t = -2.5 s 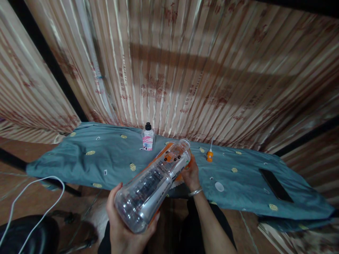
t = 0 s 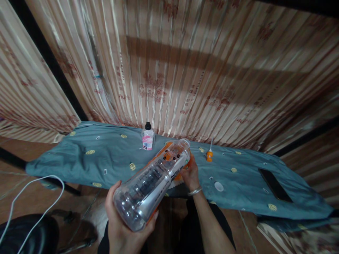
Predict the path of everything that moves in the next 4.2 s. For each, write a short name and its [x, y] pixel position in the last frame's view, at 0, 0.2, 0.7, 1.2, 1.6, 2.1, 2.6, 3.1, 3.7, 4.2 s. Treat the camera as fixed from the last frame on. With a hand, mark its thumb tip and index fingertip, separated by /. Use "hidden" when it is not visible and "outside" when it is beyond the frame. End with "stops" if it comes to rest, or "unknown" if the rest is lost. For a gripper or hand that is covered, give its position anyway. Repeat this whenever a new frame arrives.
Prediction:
right hand: [175, 163]/[182, 152] [175, 163]/[182, 152] [174, 163]/[182, 151] [174, 163]/[182, 152] [175, 163]/[182, 152] [175, 163]/[181, 153] [175, 162]/[182, 151] [177, 160]/[190, 145] [177, 161]/[185, 148] [176, 160]/[184, 149]

